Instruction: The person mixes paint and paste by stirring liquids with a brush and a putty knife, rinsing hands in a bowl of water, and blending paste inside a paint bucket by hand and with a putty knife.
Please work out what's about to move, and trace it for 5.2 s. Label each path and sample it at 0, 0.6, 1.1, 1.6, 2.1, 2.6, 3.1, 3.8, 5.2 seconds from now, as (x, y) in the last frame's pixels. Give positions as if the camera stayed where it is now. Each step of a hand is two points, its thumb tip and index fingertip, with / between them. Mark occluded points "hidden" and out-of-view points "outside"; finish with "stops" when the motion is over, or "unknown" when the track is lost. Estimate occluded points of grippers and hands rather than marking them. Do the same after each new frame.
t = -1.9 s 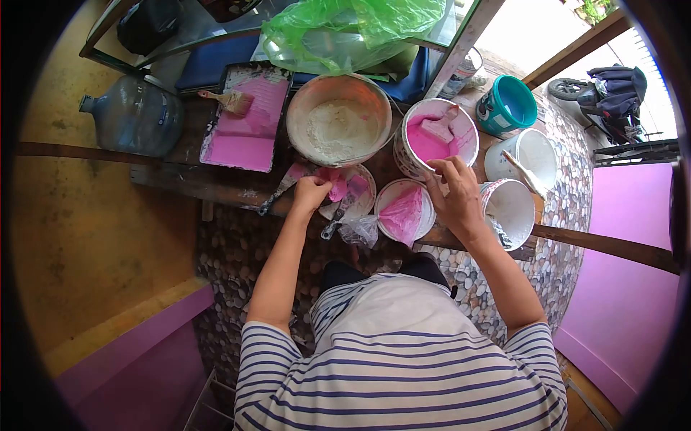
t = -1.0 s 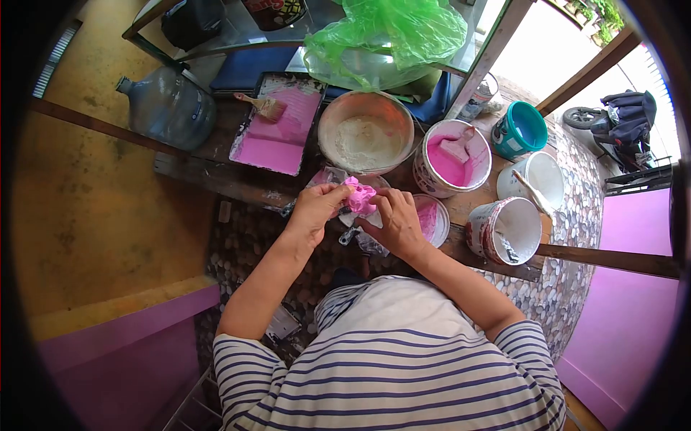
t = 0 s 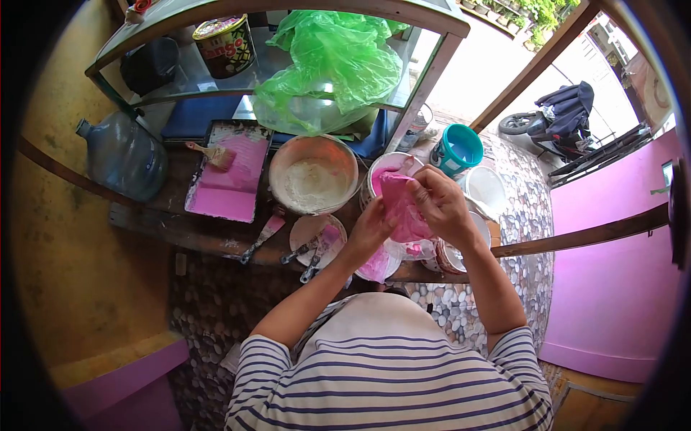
crumpled plastic bag of pink paste: (404, 210) (430, 209) (418, 198) stops
left hand: (396, 217)/(396, 193) (441, 213)/(440, 205) (435, 202)/(435, 201) (433, 208)/(436, 205) stops
right hand: (411, 186)/(413, 188) (423, 176)/(426, 182) (413, 198)/(428, 185) (406, 210)/(418, 199) (414, 205)/(416, 201) (410, 200)/(412, 190) (409, 201)/(413, 200) (416, 193)/(415, 184) (421, 200)/(411, 194)

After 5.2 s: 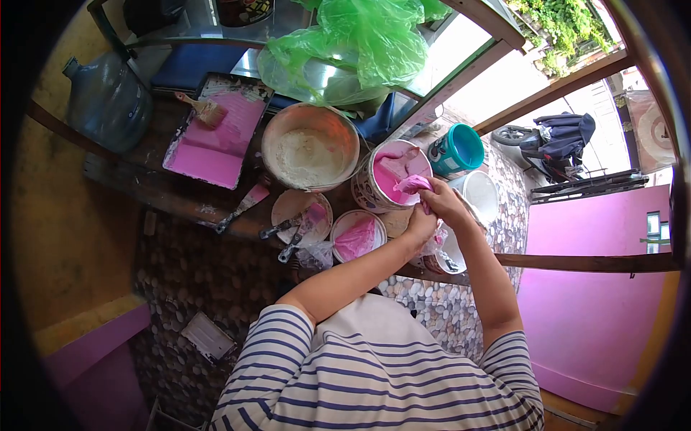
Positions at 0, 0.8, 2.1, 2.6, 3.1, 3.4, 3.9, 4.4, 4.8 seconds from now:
crumpled plastic bag of pink paste: (418, 190) (419, 192) (426, 199) (424, 200) (419, 200) (425, 205) (424, 191) stops
left hand: (434, 205)/(434, 203) (435, 202)/(437, 204) (416, 190)/(428, 188) (418, 189)/(428, 189) (415, 191)/(424, 189) (417, 193)/(422, 190) stops
right hand: (421, 195)/(412, 187) (418, 191)/(414, 181) (421, 184)/(420, 185) (426, 189)/(425, 186) (426, 200)/(423, 195) (429, 196)/(426, 191) (415, 187)/(425, 180) (415, 187)/(422, 186) (416, 189)/(420, 186)

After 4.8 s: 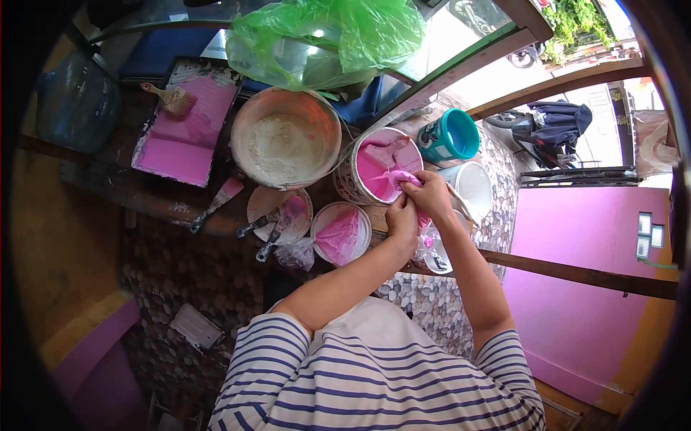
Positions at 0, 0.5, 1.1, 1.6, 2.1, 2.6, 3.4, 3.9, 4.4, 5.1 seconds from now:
crumpled plastic bag of pink paste: (411, 184) (417, 183) (414, 185) (410, 200) stops

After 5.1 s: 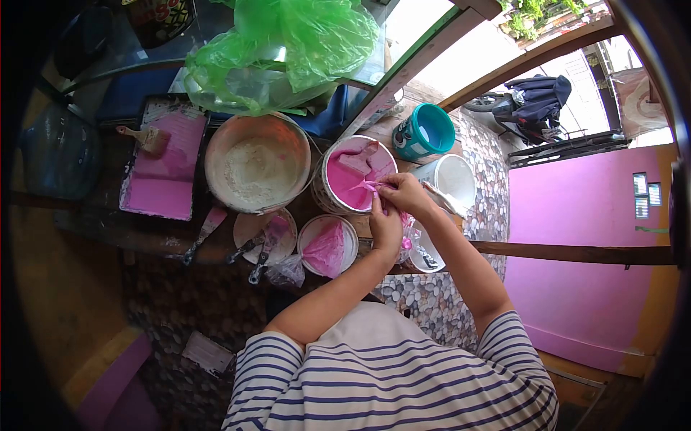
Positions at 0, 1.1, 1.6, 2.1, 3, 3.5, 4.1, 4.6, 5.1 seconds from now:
crumpled plastic bag of pink paste: (390, 204) (390, 205) (390, 205) (391, 207) (391, 210) (388, 203) (387, 200) (385, 200) (376, 201)
left hand: (388, 196)/(383, 188) (391, 200)/(376, 187) (391, 201)/(381, 191) (389, 202)/(377, 190) (387, 200)/(375, 188) (390, 203)/(378, 189) (391, 202)/(375, 187) (390, 203)/(376, 188) (378, 209)/(366, 198)

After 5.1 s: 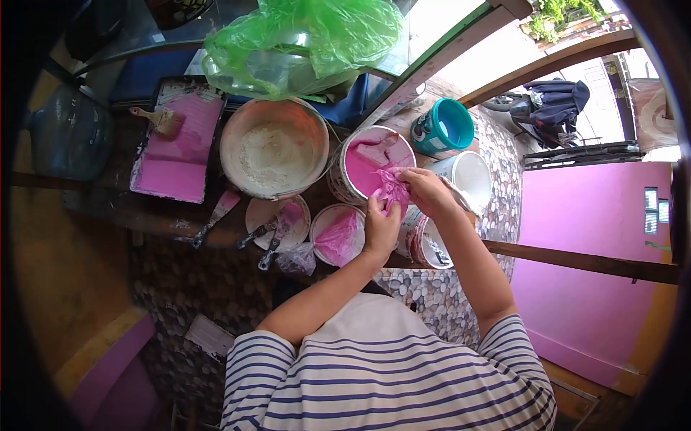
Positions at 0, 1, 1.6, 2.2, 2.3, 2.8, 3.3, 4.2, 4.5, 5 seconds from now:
crumpled plastic bag of pink paste: (393, 193) (391, 191) (386, 194) (385, 194) (384, 195) (385, 198) (384, 200) (366, 201) (367, 210) (363, 215)
black-handled putty knife: (274, 245) (274, 245) (274, 245) (282, 230) (282, 225) (284, 228) (283, 226) (328, 211) (427, 149) (420, 170)
left hand: (395, 201)/(383, 189) (391, 203)/(385, 187) (388, 206)/(378, 193) (387, 204)/(377, 191) (388, 205)/(378, 192) (389, 205)/(378, 194) (387, 203)/(377, 192) (374, 206)/(363, 190) (371, 202)/(359, 193) (362, 203)/(352, 196)
right hand: (398, 173)/(390, 172) (398, 173)/(396, 174) (301, 242)/(300, 231) (277, 260)/(274, 256) (270, 258)/(269, 255) (263, 261)/(263, 255) (273, 268)/(257, 255) (326, 220)/(326, 198) (443, 146)/(440, 140) (439, 159)/(435, 162)

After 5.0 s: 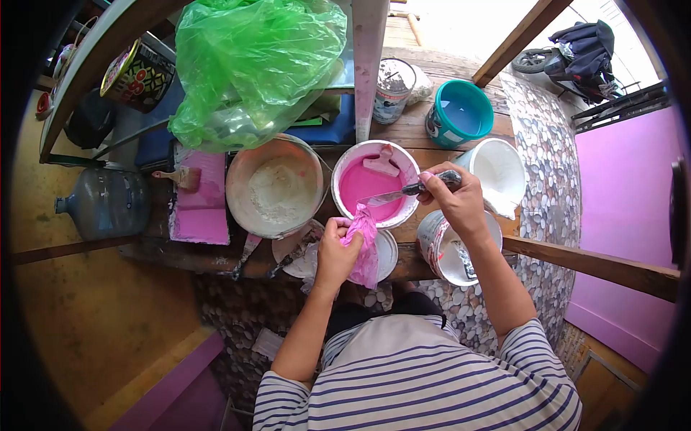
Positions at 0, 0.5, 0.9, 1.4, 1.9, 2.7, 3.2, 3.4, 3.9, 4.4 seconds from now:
crumpled plastic bag of pink paste: (363, 244) (362, 244) (362, 241) (361, 238) (363, 236) (306, 266) (304, 259) (307, 260) stops
black-handled putty knife: (406, 191) (403, 187) (391, 189) (378, 200) (396, 178) (383, 192) (384, 200) (391, 195) (382, 180) (370, 170)
left hand: (360, 231)/(350, 224) (363, 229)/(350, 228) (363, 227)/(355, 227) (363, 228)/(354, 226) (367, 238)/(357, 232) (315, 272)/(306, 266) (311, 264)/(306, 258) (314, 264)/(306, 257) stops
right hand: (423, 174)/(423, 176) (421, 176)/(420, 180) (408, 188)/(409, 191) (385, 219)/(389, 210) (407, 192)/(411, 185) (402, 198)/(406, 191) (404, 202)/(408, 197) (405, 199)/(411, 191) (375, 177)/(388, 174) (361, 171)/(373, 167)

